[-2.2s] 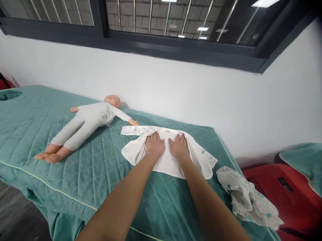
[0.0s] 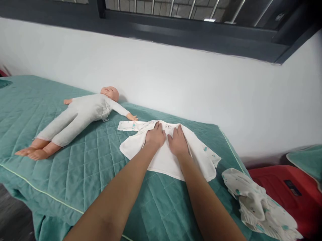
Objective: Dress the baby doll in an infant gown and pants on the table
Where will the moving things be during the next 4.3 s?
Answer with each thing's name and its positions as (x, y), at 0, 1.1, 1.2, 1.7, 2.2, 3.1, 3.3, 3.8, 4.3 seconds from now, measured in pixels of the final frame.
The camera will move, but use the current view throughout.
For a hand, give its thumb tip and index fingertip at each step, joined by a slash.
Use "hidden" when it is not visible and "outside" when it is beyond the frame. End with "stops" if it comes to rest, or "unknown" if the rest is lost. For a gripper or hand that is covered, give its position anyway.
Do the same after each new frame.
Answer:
white printed infant gown: (166, 149) (166, 149) (166, 149) (166, 149) (158, 149) (158, 150) (159, 150) (164, 152) (171, 151)
left hand: (164, 130)/(161, 123) (163, 141)/(157, 132) (163, 143)/(157, 134) (138, 147)/(137, 139) (134, 145)/(134, 144) (126, 143)/(123, 140) (130, 146)/(127, 140) (151, 160)/(157, 158) (159, 160)/(164, 156)
right hand: (170, 134)/(176, 128) (170, 145)/(177, 138) (170, 147)/(177, 139) (164, 148)/(169, 138) (153, 127)/(156, 123) (160, 124)/(160, 120) (157, 127)/(156, 125) (162, 135)/(164, 128) (198, 142)/(200, 145)

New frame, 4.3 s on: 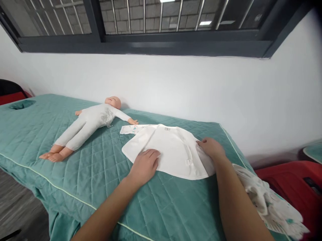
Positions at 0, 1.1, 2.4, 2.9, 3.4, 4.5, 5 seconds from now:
left hand: (157, 158)/(162, 154) (185, 139)/(185, 134) (163, 134)/(160, 125) (164, 136)/(162, 132) (162, 135)/(161, 135) (164, 137)/(162, 133) (165, 142)/(163, 135)
right hand: (197, 141)/(200, 144) (211, 136)/(209, 136) (175, 139)/(182, 132) (175, 139)/(177, 135) (167, 141)/(170, 135) unknown

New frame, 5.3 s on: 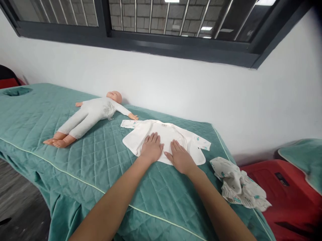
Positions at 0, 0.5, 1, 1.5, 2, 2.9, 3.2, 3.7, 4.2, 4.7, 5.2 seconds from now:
baby doll: (96, 110) (96, 110) (96, 110) (96, 110) (102, 108) (164, 129) (169, 132) (167, 137) (167, 135) (171, 137) (169, 139)
white printed infant gown: (165, 142) (165, 142) (165, 142) (165, 142) (165, 142) (165, 142) (165, 142) (145, 150) (146, 144) stops
left hand: (163, 144)/(160, 136) (162, 146)/(159, 138) (161, 146)/(161, 139) (86, 110)/(84, 105) (85, 103)/(91, 108) (155, 130)/(156, 126) (157, 129)/(160, 130) (149, 129)/(149, 126) (143, 122)/(144, 124) (137, 119)/(138, 121) (144, 120)/(145, 123)
right hand: (166, 152)/(171, 143) (181, 162)/(184, 168) (175, 157)/(174, 154) (124, 114)/(129, 108) (109, 92)/(121, 95) (170, 107)/(183, 108) (173, 111)/(184, 110) (146, 120)/(147, 117) (149, 119)/(149, 115) (150, 121)/(154, 120) (150, 124)/(155, 123)

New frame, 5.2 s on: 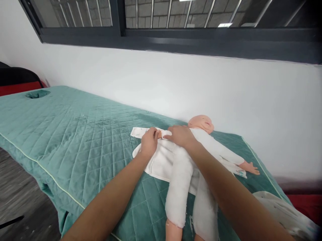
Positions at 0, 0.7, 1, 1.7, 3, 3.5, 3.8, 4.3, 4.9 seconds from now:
baby doll: (187, 156) (194, 152) (192, 151) (191, 149) (187, 153) (189, 153) (191, 154) (205, 165) (205, 165)
white printed infant gown: (161, 159) (163, 158) (163, 157) (162, 159) (177, 148) (179, 149) (191, 169) (191, 169) (184, 170)
left hand: (157, 131)/(158, 134) (156, 136)/(154, 135) (161, 138)/(160, 137) (172, 121)/(172, 128) (161, 163)/(169, 160) (182, 173)/(178, 174) (184, 144)/(182, 137) (197, 148)/(191, 135) (185, 140)/(184, 136)
right hand: (164, 135)/(170, 134) (210, 137)/(214, 133) (218, 147)/(222, 145) (211, 145)/(213, 137) (199, 144)/(201, 136) (198, 144)/(201, 136) (198, 144)/(200, 137) (198, 144)/(199, 135) (200, 143)/(200, 137)

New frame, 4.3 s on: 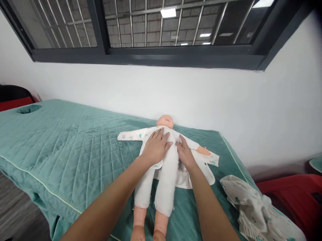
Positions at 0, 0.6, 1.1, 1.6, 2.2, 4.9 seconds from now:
baby doll: (167, 151) (167, 151) (167, 151) (163, 144) (165, 165) (158, 158)
white printed infant gown: (156, 161) (158, 161) (149, 143) (149, 144) (186, 169) (163, 145)
left hand: (171, 143)/(168, 133) (162, 138)/(162, 134) (172, 134)/(173, 135) (202, 151)/(206, 151) (198, 144)/(198, 142) (177, 120)/(176, 122)
right hand: (176, 141)/(178, 133) (176, 139)/(179, 135) (176, 140)/(178, 135) (171, 140)/(175, 133) (192, 152)/(190, 154) (176, 141)/(171, 128)

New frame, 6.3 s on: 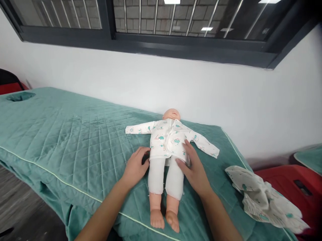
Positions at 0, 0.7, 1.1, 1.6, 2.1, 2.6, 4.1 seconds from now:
left hand: (148, 159)/(152, 151) (148, 160)/(151, 154) (143, 160)/(145, 160) (144, 161)/(146, 160) stops
right hand: (179, 159)/(182, 144) (196, 170)/(195, 168) (203, 164)/(203, 160) (172, 119)/(175, 121) (170, 121)/(169, 122) (173, 175)/(170, 158) (217, 146)/(219, 140)

